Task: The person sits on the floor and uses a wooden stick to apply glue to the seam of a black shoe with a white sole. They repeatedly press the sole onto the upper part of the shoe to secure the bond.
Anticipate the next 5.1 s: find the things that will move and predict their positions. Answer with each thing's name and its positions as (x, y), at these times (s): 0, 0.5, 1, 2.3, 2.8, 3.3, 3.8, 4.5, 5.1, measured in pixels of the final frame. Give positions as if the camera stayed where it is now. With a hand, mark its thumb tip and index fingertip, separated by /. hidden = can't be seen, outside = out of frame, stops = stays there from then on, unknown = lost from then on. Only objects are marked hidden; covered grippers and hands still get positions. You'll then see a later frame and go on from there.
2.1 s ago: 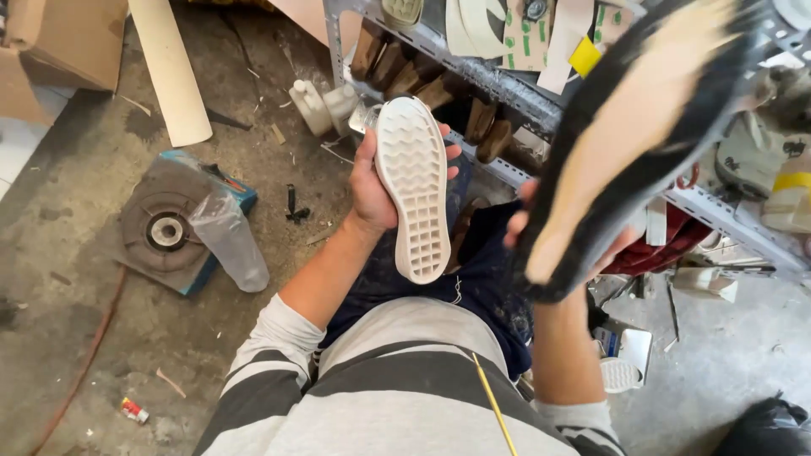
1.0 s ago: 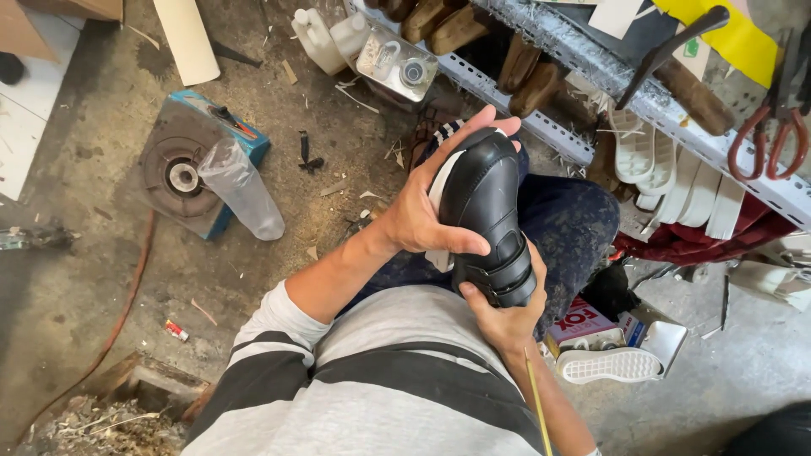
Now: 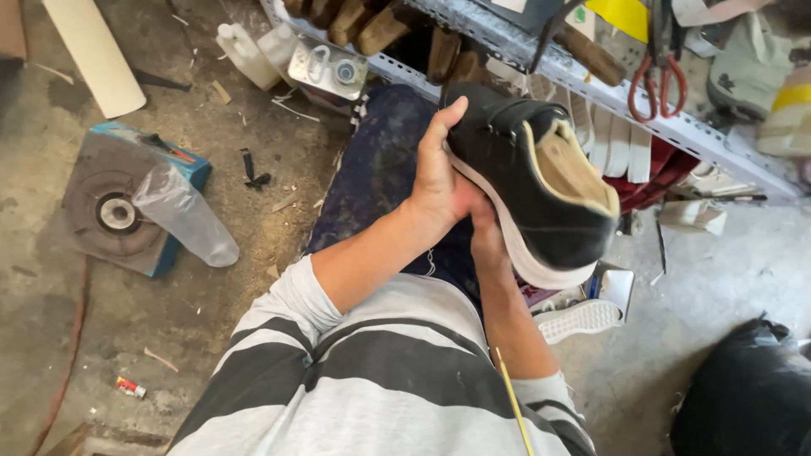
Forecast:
black leather shoe upper: (532, 171) (457, 137) (467, 113) (450, 200) (440, 189) (462, 187) (451, 185) (443, 186) (425, 187)
white rubber sole: (509, 234) (502, 148) (502, 128) (458, 242) (447, 230) (467, 230) (458, 235) (451, 240) (431, 238)
thin wooden stick: (513, 400) (513, 400) (513, 400) (513, 400) (513, 400) (489, 413) (530, 287) (513, 278) (490, 262)
left hand: (467, 107)/(490, 105) (421, 181)/(447, 200) (478, 124)/(461, 83) (471, 250)/(475, 188) (458, 243)/(452, 158) (485, 245)/(463, 167) (475, 242)/(475, 187) (467, 248)/(464, 195) (426, 248)/(424, 196)
right hand: (479, 191)/(519, 168) (447, 181)/(477, 128) (520, 102)/(524, 49) (466, 259)/(487, 180) (461, 244)/(469, 196) (497, 391)/(531, 370) (516, 264)/(502, 256) (501, 250)/(487, 248) (491, 232)/(468, 238)

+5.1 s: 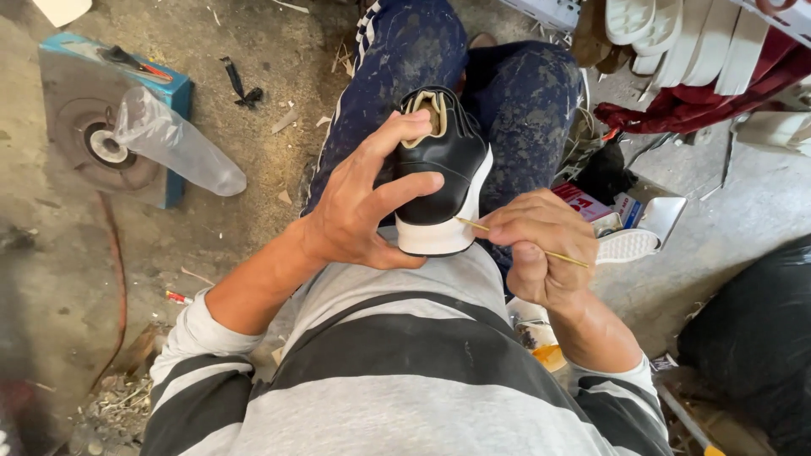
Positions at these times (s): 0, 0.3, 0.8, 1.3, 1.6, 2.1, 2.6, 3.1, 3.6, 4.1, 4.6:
black leather shoe upper: (438, 158) (431, 152) (425, 151) (427, 149) (423, 146) (434, 153) (435, 161) (437, 158) (431, 152) (417, 138) (419, 138)
white rubber sole: (446, 232) (441, 222) (437, 206) (427, 196) (420, 193) (434, 203) (439, 219) (441, 214) (431, 205) (413, 189) (423, 184)
thin wooden stick: (523, 243) (502, 219) (456, 205) (464, 178) (466, 241) (460, 414) (454, 259) (457, 243) (477, 196) (444, 149) (449, 149)
left hand: (439, 236)/(436, 180) (426, 236)/(420, 180) (404, 240)/(392, 186) (381, 227)/(379, 172) (360, 215)/(371, 163) (395, 231)/(397, 169) (406, 238)/(414, 180) (410, 237)/(412, 181) (390, 229)/(395, 170) (340, 220)/(386, 166) (336, 194)/(422, 192)
right hand: (529, 240)/(496, 232) (519, 215)/(484, 212) (490, 205)/(456, 208) (500, 186)/(469, 181) (482, 249)/(473, 224) (512, 407)/(509, 418) (454, 290)/(433, 265) (462, 260)/(443, 245) (496, 206)/(470, 196) (442, 187)/(456, 146) (439, 193)/(457, 148)

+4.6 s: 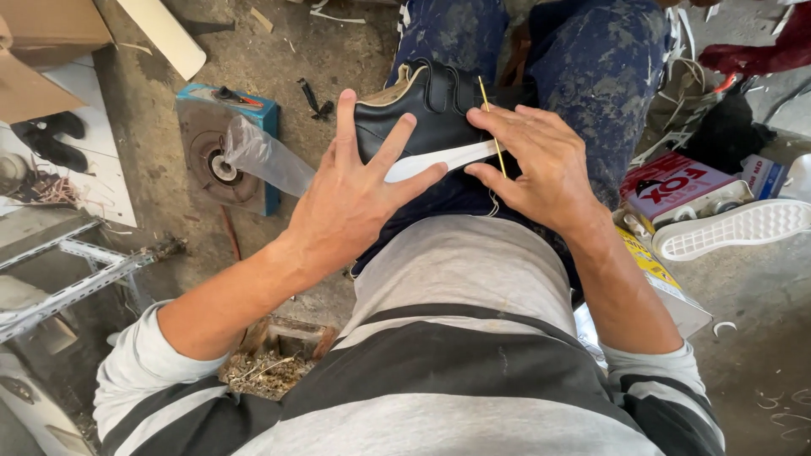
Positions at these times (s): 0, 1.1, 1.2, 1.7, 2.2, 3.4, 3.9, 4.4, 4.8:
thin wooden stick: (493, 127) (466, 181) (476, 180) (519, 172) (533, 203) (484, 179) (513, 372) (545, 179) (537, 170)
right hand: (463, 168)/(474, 118) (467, 178)/(451, 173) (475, 178)/(460, 175) (515, 168)/(498, 166) (527, 208)/(510, 194) (489, 173)/(473, 170) (563, 409)/(551, 362) (575, 182)/(562, 179) (538, 166)/(517, 161)

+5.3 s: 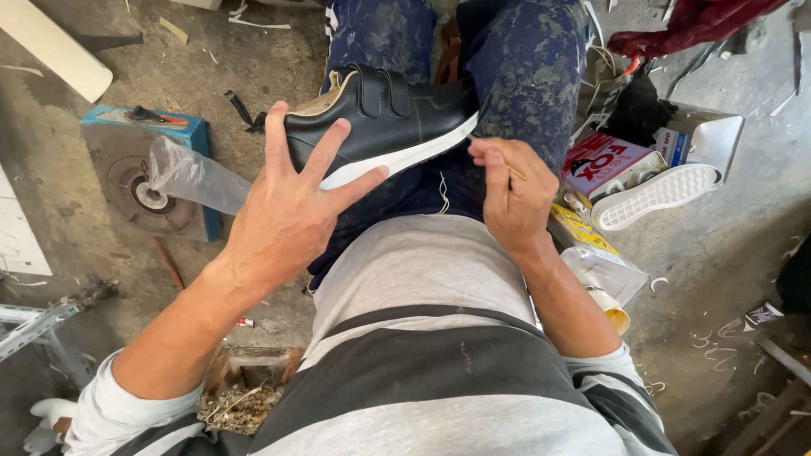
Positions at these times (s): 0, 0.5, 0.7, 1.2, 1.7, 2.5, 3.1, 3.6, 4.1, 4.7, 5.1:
black leather shoe upper: (378, 119) (377, 120) (366, 122) (494, 100) (468, 120) (460, 127) (452, 133) (466, 126) (479, 132) (486, 137) (476, 136)
white rubber sole: (390, 162) (390, 164) (377, 164) (459, 161) (456, 188) (468, 212) (477, 216) (483, 205) (474, 204) (467, 208) (451, 212)
thin wooden stick: (497, 157) (477, 103) (461, 62) (600, 101) (561, 135) (599, 278) (520, 291) (535, 280) (596, 286) (605, 283) (591, 276)
left hand: (305, 187)/(382, 173) (307, 188)/(378, 175) (296, 191)/(357, 176) (426, 135)/(438, 30) (503, 197)/(502, 124) (534, 227)/(501, 122) (539, 234)/(521, 123) (553, 217)/(518, 113) (547, 206)/(502, 109) (530, 205)/(489, 106) (503, 206)/(466, 116)
right hand: (495, 150)/(474, 148) (469, 146)/(461, 112) (475, 116)/(455, 80) (529, 196)/(560, 151) (491, 198)/(526, 147) (568, 296)/(562, 244) (481, 297)/(498, 266) (524, 296)/(531, 264) (592, 308)/(571, 267) (610, 303)/(573, 262) (612, 294)/(563, 258)

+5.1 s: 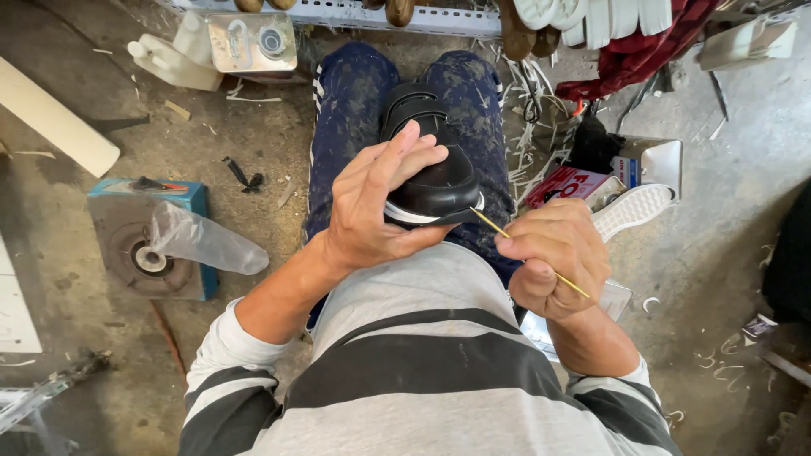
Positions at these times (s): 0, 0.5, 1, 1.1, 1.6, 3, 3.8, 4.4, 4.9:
black leather shoe upper: (428, 155) (398, 161) (399, 161) (398, 162) (333, 158) (375, 125) stops
white rubber sole: (416, 218) (426, 211) (424, 209) (422, 210) (352, 194) (396, 159) (390, 163) stops
thin wooden stick: (530, 252) (481, 236) (478, 216) (493, 192) (390, 77) (375, 198) (406, 183) (436, 163) (458, 156)
left hand: (460, 212)/(415, 138) (417, 221)/(397, 177) (403, 230)/(380, 186) (401, 233)/(378, 188) (280, 228)/(261, 191) (332, 195)/(374, 178) (325, 198)/(379, 176) stops
right hand: (544, 260)/(509, 243) (493, 249)/(454, 239) (498, 214)/(463, 209) (489, 205)/(469, 182) (412, 190)/(387, 91) (381, 199)/(363, 187) (395, 185)/(387, 180) (420, 172)/(415, 163) (453, 154)/(439, 154)

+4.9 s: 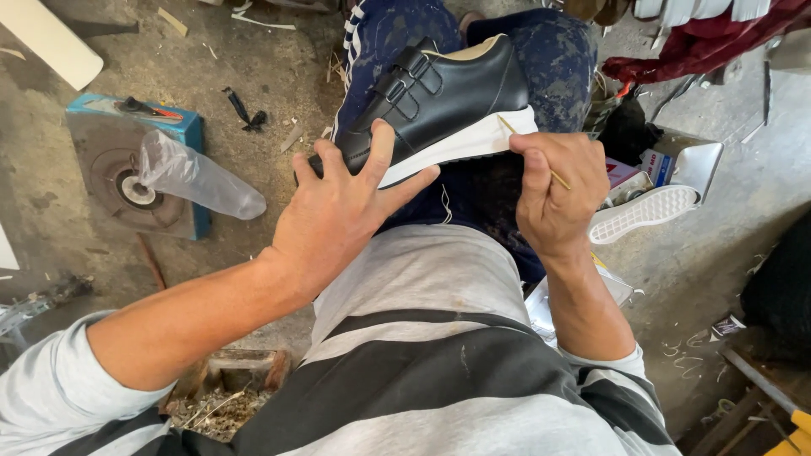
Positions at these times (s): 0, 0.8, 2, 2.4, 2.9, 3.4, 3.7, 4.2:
black leather shoe upper: (431, 101) (446, 100) (402, 183) (360, 194) (426, 197) (428, 195) (427, 190) (431, 185)
white rubber sole: (450, 148) (463, 143) (424, 263) (385, 267) (443, 280) (454, 272) (455, 270) (459, 267)
thin wooden stick: (535, 153) (571, 137) (449, 107) (445, 177) (637, 222) (488, 318) (487, 327) (516, 333)
left hand: (359, 177)/(436, 163) (364, 169)/(445, 162) (423, 261)/(343, 147) (395, 273)/(324, 176) (460, 265)/(423, 169) (473, 313)/(495, 159) (485, 301)/(489, 159) (504, 267)/(483, 157)
right hand: (533, 152)/(509, 145) (590, 129)/(550, 129) (423, 258)/(417, 133) (418, 250)/(424, 179) (566, 307)/(604, 211) (468, 341)/(484, 293) (458, 343)/(478, 299) (494, 354)/(509, 310)

